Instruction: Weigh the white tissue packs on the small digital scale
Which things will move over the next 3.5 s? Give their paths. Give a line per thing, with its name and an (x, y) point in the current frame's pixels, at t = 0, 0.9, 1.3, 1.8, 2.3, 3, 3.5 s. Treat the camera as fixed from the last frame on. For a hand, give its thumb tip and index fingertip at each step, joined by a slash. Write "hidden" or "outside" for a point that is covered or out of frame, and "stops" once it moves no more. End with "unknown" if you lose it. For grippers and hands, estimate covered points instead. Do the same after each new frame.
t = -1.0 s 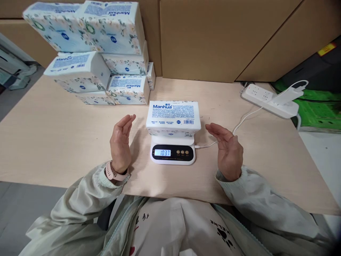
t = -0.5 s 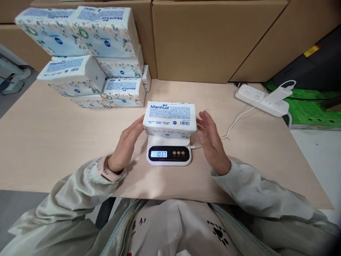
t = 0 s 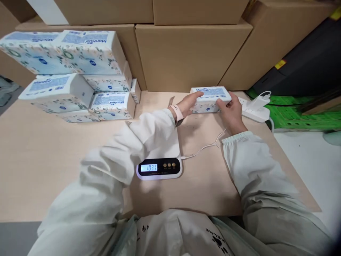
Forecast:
white floral tissue pack: (112, 105) (116, 108) (112, 117) (125, 106) (158, 130) stops
left hand: (205, 93)/(206, 95) (127, 99)/(121, 100) (80, 114)/(86, 115) (91, 125)/(113, 111) (115, 141)/(125, 125) (86, 143)/(119, 131) (95, 143)/(121, 132)
right hand: (217, 101)/(226, 91) (191, 107)/(190, 98) (135, 113)/(137, 113) (146, 111)/(143, 91) (185, 145)/(185, 123) (204, 144)/(197, 131) (203, 144)/(191, 140)

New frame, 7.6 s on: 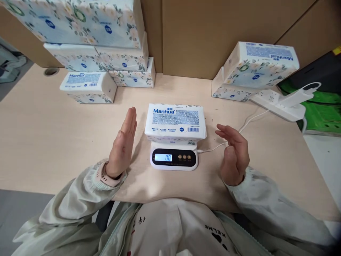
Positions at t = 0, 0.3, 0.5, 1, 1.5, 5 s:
white floral tissue pack: (88, 87) (88, 87) (88, 87) (88, 87) (88, 87) (151, 81)
left hand: (119, 130)/(135, 110) (123, 134)/(136, 111) (124, 133)/(136, 111) (123, 131)/(135, 111) (126, 134)/(137, 115) (111, 67)/(129, 77)

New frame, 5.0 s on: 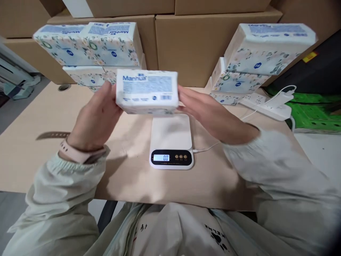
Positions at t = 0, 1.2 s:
white floral tissue pack: (147, 91) (174, 123)
left hand: (117, 82)/(130, 89) (120, 127)/(132, 124)
right hand: (172, 94)/(157, 89) (222, 145)/(211, 132)

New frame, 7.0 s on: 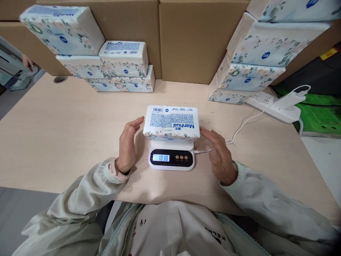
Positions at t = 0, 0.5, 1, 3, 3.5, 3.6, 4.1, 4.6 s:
white floral tissue pack: (172, 123) (172, 123) (190, 118) (232, 104) stops
white floral tissue pack: (124, 58) (124, 58) (124, 58) (124, 58) (134, 60) (134, 59) (169, 111) (173, 120)
left hand: (133, 124)/(143, 120) (130, 124)/(135, 126) (168, 121)/(173, 117) (103, 74)/(112, 73) (109, 66)/(111, 62) (108, 58)/(119, 56) (149, 139)/(152, 112) (125, 136)/(127, 115)
right hand: (208, 151)/(201, 131) (206, 146)/(201, 129) (207, 142)/(217, 113) (151, 68)/(153, 64) unknown

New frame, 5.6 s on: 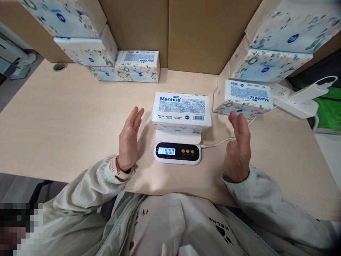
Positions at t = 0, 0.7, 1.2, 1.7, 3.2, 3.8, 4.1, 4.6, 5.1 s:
white floral tissue pack: (181, 112) (181, 112) (287, 75) (281, 80) stops
white floral tissue pack: (137, 66) (137, 66) (137, 66) (137, 66) (170, 99) (185, 114) stops
left hand: (130, 126)/(138, 108) (131, 119)/(144, 105) (250, 79)/(265, 66) (259, 70)/(247, 71) (128, 107)/(156, 91) (142, 125)/(151, 112) (140, 124)/(150, 114) stops
right hand: (227, 143)/(243, 116) (211, 135)/(220, 110) (280, 98)/(320, 70) (320, 97)/(328, 83) (210, 111)/(197, 90) (245, 131)/(222, 124) (246, 135)/(220, 126) (243, 136)/(219, 127) (242, 136)/(218, 127)

